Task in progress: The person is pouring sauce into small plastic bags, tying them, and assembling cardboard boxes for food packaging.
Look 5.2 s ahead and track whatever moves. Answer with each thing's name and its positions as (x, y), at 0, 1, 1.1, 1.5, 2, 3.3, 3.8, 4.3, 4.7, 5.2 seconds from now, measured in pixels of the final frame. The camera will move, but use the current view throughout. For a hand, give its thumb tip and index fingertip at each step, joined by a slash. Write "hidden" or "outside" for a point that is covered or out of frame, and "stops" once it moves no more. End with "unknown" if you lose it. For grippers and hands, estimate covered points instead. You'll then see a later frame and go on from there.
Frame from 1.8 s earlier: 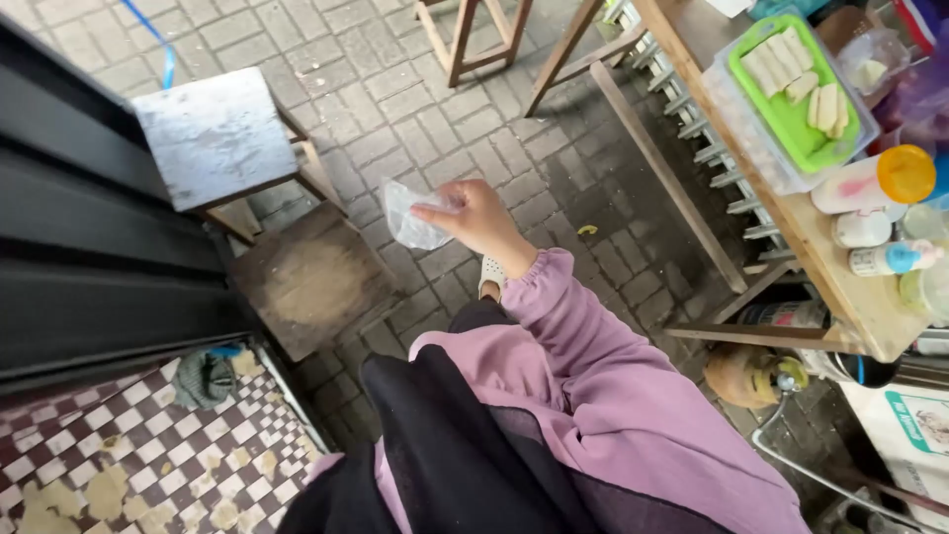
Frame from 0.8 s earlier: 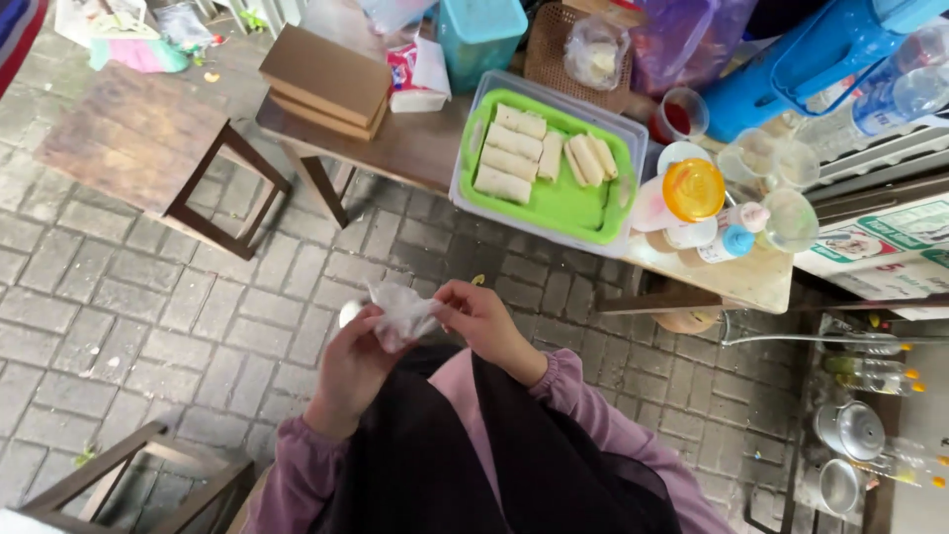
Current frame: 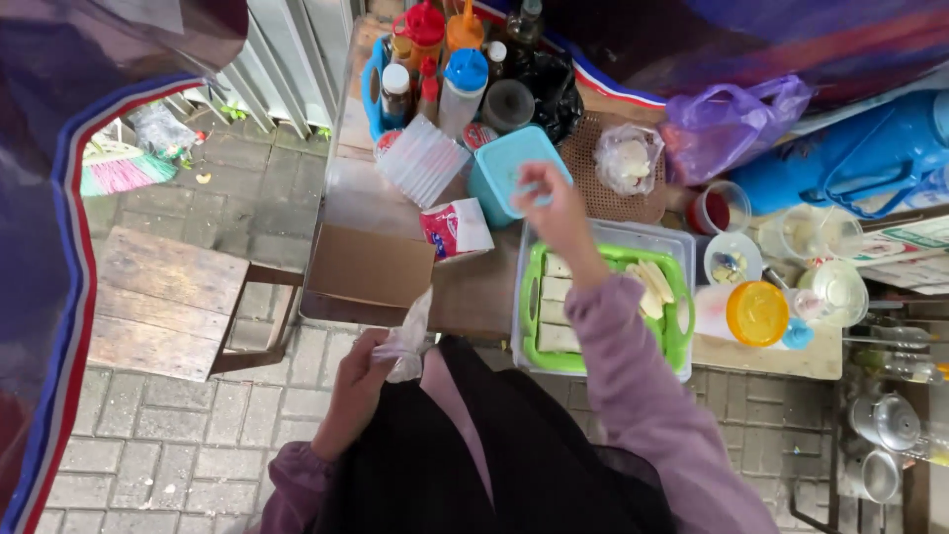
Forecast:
small clear plastic bag: (408, 340) (379, 341) (365, 316) (371, 202) (357, 333) (377, 264) (365, 211) (369, 232) (389, 273) (359, 285)
dark sauce bottle: (394, 104) (357, 101) (352, 101) (324, 99) (361, 241) (411, 179) (471, 286) (470, 293) (444, 285) (444, 285)
white bottle cap: (394, 76) (371, 66) (368, 65) (356, 59) (392, 184) (521, 198) stops
left hand: (392, 349)/(394, 346) (360, 342)/(367, 326) (351, 313)/(357, 305) (347, 191)/(364, 186) (361, 306)/(364, 302) (388, 252)/(395, 242) (338, 208)/(353, 199) (329, 245)/(348, 225) (369, 274)/(376, 262) (357, 279)/(357, 265)
right hand: (508, 199)/(516, 172) (394, 85)/(372, 67) (394, 84)/(376, 59) (330, 81)/(341, 8) (351, 167)/(414, 171) (460, 216)/(491, 166) (443, 294)/(487, 285) (444, 301)/(493, 298) (380, 292)/(392, 278) (378, 270)/(377, 288)

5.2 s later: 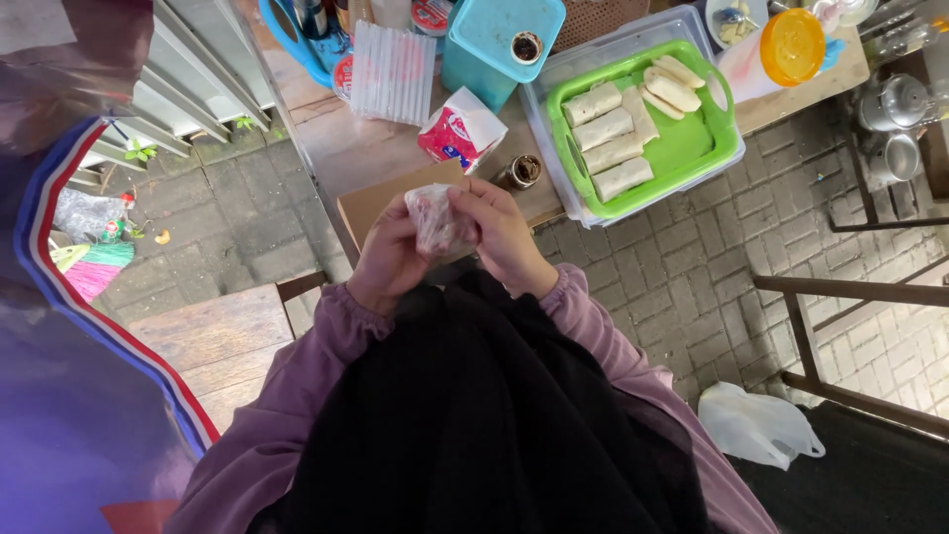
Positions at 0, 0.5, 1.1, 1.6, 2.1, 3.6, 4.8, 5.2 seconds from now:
small clear plastic bag: (434, 220) (436, 217) (436, 216) (433, 214) (439, 219) (440, 210) (453, 202) (459, 199)
dark sauce bottle: (517, 174) (517, 174) (517, 174) (517, 174) (517, 174) (539, 176) (559, 136) (554, 133)
left hand: (424, 218)/(418, 203) (423, 205)/(439, 204) (451, 217)/(448, 220) (461, 219)/(457, 205) (440, 220)/(446, 203) (447, 216)/(454, 194) (465, 198)/(467, 195) (462, 197)/(485, 166)
right hand: (449, 192)/(458, 210) (461, 211)/(467, 203) (510, 200)/(487, 189) (460, 255)/(450, 221) (454, 284)/(449, 225) (507, 184)/(546, 137) (535, 130)/(546, 104) (542, 119)/(543, 104)

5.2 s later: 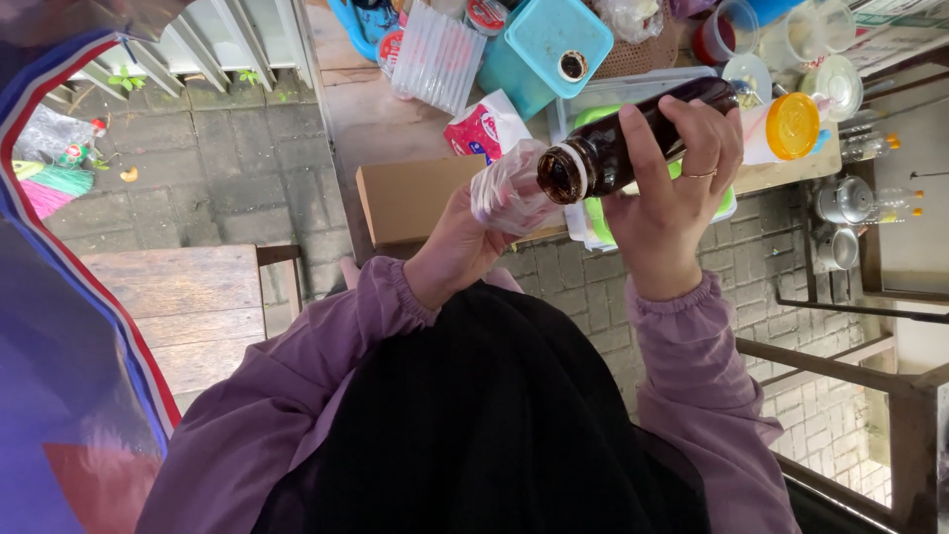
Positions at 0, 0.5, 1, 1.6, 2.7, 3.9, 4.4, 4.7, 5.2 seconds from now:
small clear plastic bag: (510, 190) (511, 186) (514, 181) (511, 171) (512, 170) (521, 177) (520, 165) (516, 153) (519, 156)
dark sauce bottle: (635, 142) (638, 137) (640, 131) (638, 118) (643, 119) (632, 144) (631, 142) (610, 147) (615, 147)
left hand: (517, 187)/(540, 164) (513, 188)/(535, 164) (519, 182)/(539, 159) (518, 171)/(540, 143) (514, 172)/(548, 137) (522, 179)/(554, 140) (532, 173)/(550, 131) (543, 164)/(542, 113) (520, 153)/(536, 126)
right hand: (614, 130)/(627, 113) (618, 123)/(632, 105) (615, 111)/(638, 96) (609, 103)/(640, 83) (607, 101)/(647, 79) (607, 138)/(650, 96) (614, 136)/(654, 100) (605, 156)/(635, 110) (600, 166)/(641, 115)

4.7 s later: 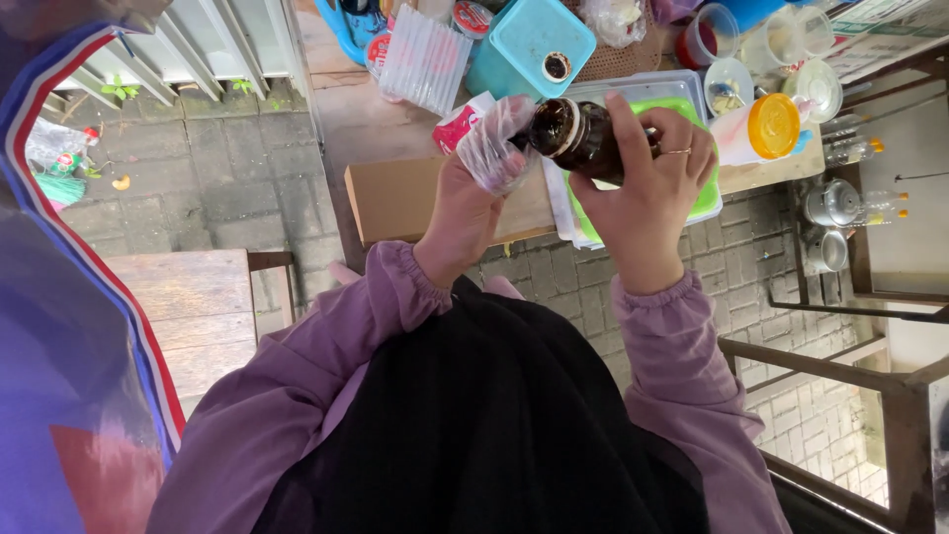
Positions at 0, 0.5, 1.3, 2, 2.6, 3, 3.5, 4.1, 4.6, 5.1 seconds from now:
small clear plastic bag: (497, 147) (501, 150) (499, 185) (525, 183) (550, 194) (578, 227) (655, 202) (854, 218) (911, 280) (849, 249)
dark sauce bottle: (589, 139) (594, 141) (534, 181) stops
left hand: (523, 156)/(522, 108) (501, 147)/(517, 121) (505, 183)/(515, 176) (539, 186)/(536, 169) (571, 231)/(564, 211) (572, 253)/(580, 222) (593, 211)/(597, 214) (796, 235)/(800, 222) (907, 322)/(875, 301) (781, 246)/(771, 233)
right hand: (586, 150)/(611, 102) (582, 161)/(619, 108) (509, 184)/(538, 178) (508, 226)/(538, 185) (598, 200)/(586, 152) (619, 206)/(630, 123) (725, 181)/(809, 101) (906, 192)/(898, 172) outside/(941, 219) (870, 241)/(944, 206)

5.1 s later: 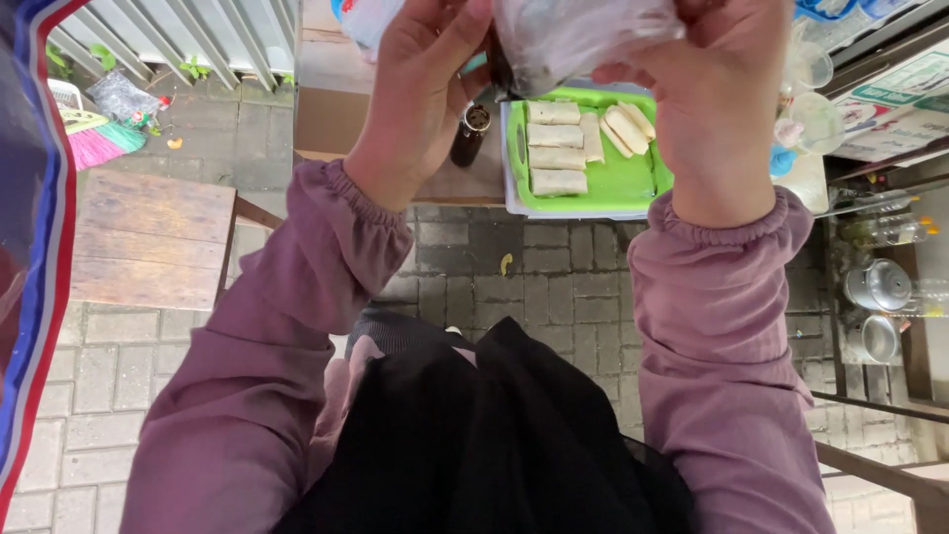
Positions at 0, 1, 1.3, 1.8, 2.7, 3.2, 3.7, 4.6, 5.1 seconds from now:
small clear plastic bag: (571, 40) (425, 104) (401, 86) (384, 87) (401, 78) (388, 63) (394, 77) (401, 61) (402, 57)
dark sauce bottle: (470, 135) (470, 135) (470, 135) (470, 135) (470, 135) (470, 138) (429, 72) (438, 53) (438, 45)
left hand: (484, 13)/(487, 10) (406, 76)/(409, 94) (385, 77)/(382, 94) (368, 64)/(365, 76) (388, 76)/(404, 82) (387, 90)/(389, 58) (394, 103)/(388, 67) (396, 94)/(392, 57) (400, 90)/(396, 54)
right hand: (610, 50)/outside (449, 87)/(437, 101) (427, 74)/(418, 75) (410, 95)/(410, 88) (488, 137)/(502, 113) (448, 155)/(485, 138) (446, 118)/(453, 48) (470, 89)/(454, 21) (470, 79)/(452, 14)

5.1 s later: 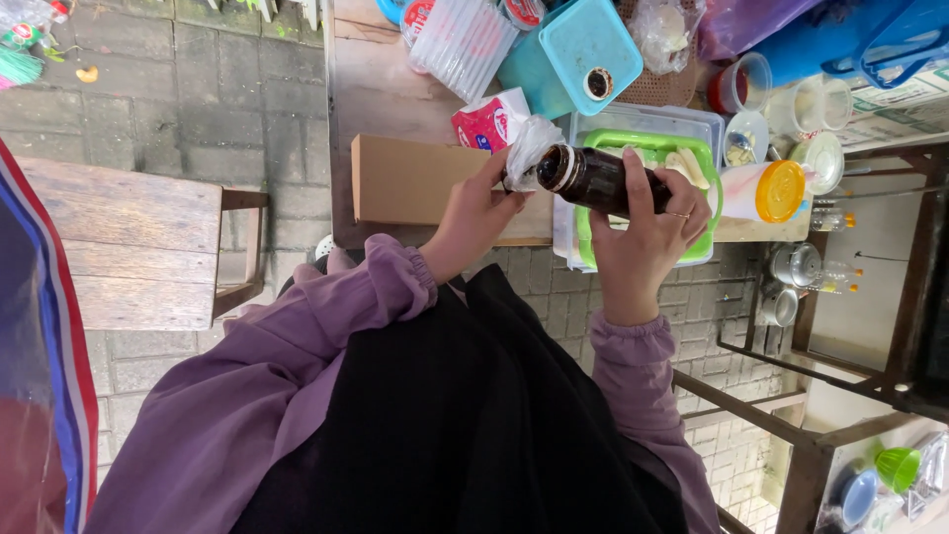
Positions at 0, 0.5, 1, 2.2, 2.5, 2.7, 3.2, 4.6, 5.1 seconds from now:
small clear plastic bag: (529, 151) (531, 154) (531, 152) (527, 158) (524, 164) (525, 168) (525, 168) (500, 194) (509, 219)
dark sauce bottle: (601, 179) (599, 183) (583, 190) (571, 202) (565, 206) (567, 210) (564, 219) (563, 194) (563, 194)
left hand: (525, 192)/(519, 142) (529, 195)/(521, 146) (532, 194)/(519, 141) (513, 195)/(509, 146) (514, 196)/(506, 163) (512, 197)/(505, 165) (504, 196)/(503, 166) (512, 216)/(514, 173) (523, 239)/(524, 224)
right hand: (609, 195)/(629, 154) (607, 199)/(631, 156) (573, 209)/(608, 164) (557, 230)/(598, 180) (553, 233)/(589, 184) (557, 234)/(589, 185) (565, 240)/(588, 191) (537, 231)/(541, 225) (549, 231)/(532, 214)

